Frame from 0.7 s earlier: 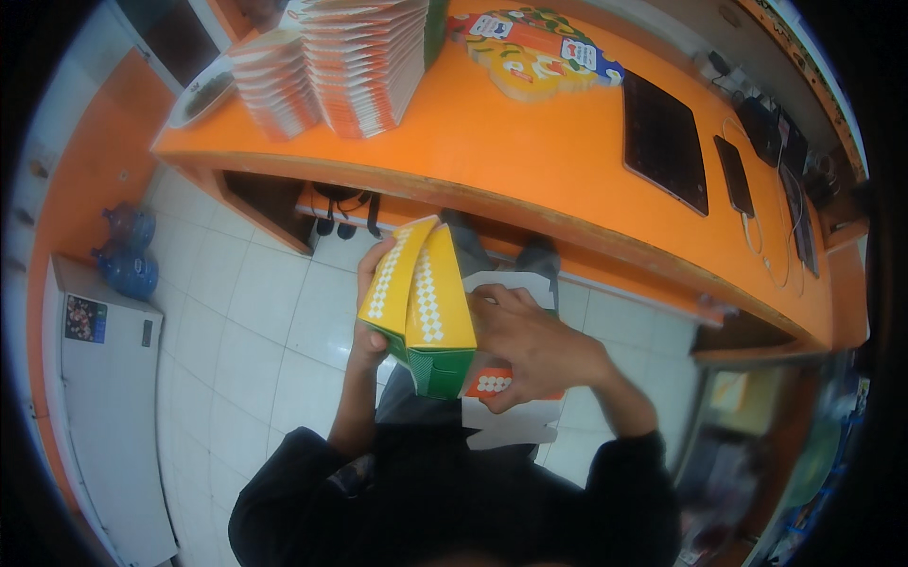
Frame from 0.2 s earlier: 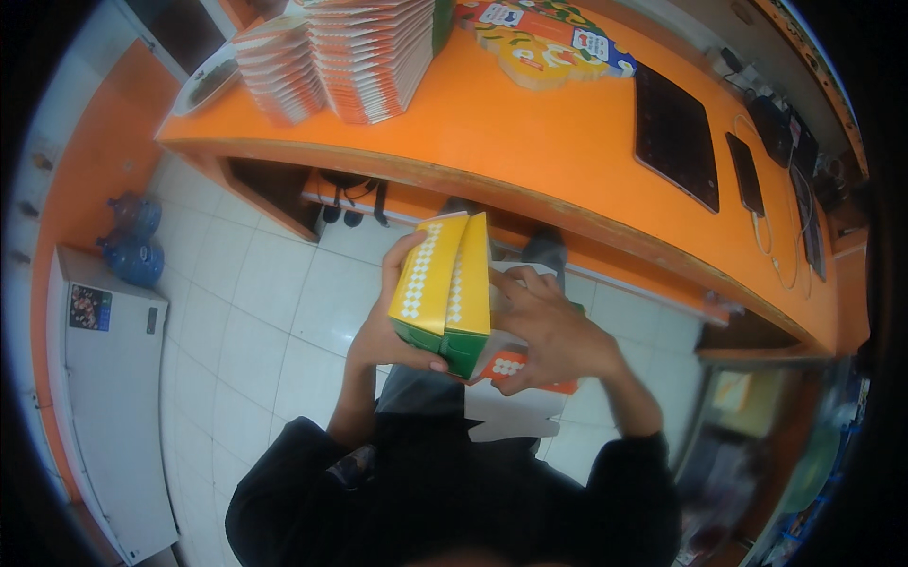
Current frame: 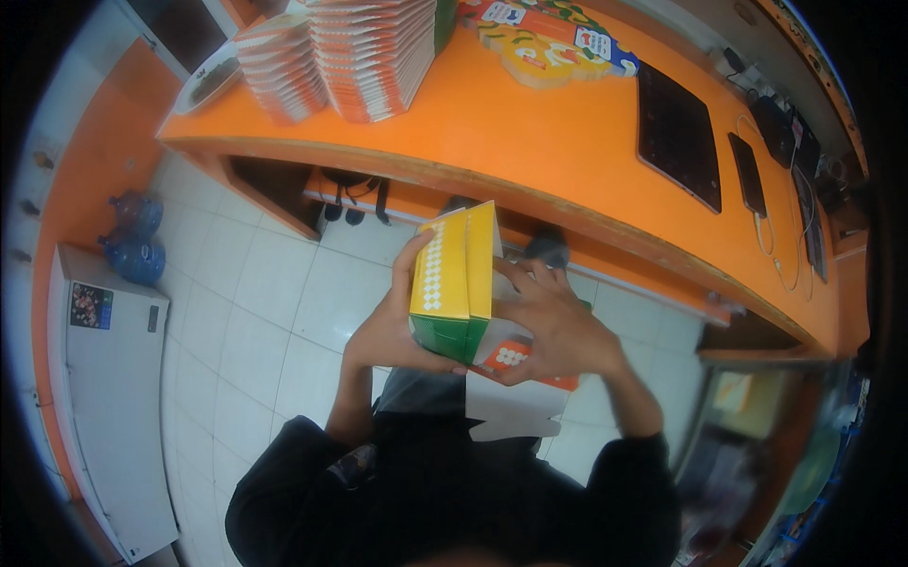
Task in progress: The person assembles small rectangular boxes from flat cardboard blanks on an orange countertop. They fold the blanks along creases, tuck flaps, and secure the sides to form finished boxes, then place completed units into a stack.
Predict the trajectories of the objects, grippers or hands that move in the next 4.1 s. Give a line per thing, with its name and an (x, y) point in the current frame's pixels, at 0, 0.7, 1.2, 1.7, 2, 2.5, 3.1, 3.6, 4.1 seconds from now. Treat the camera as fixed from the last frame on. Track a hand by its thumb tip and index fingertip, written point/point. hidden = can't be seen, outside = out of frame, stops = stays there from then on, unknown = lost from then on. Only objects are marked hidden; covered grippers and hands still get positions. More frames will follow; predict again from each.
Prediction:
yellow, green and orange cardboard box: (438, 283) (461, 306) (481, 313) (483, 335) (490, 337) (492, 358) (423, 309) (451, 309) (449, 320)
yellow, green and orange cardboard box: (482, 291) (509, 305) (522, 316) (532, 337) (539, 339) (533, 358) (481, 297) (486, 317) (482, 327)
left hand: (460, 372)/(430, 232) (467, 388)/(457, 253) (482, 390)/(474, 261) (471, 406)/(483, 288) (471, 410)/(489, 289) (458, 403)/(508, 312) (415, 297)/(466, 278) (447, 292)/(482, 279) (447, 307)/(479, 297)
right hand: (509, 376)/(473, 311) (489, 370)/(536, 215) (465, 395)/(530, 243) (494, 426)/(526, 260) (577, 273)/(501, 237) (567, 270)/(490, 304) (527, 282)/(522, 221) (472, 380)/(496, 243) (459, 370)/(488, 258)

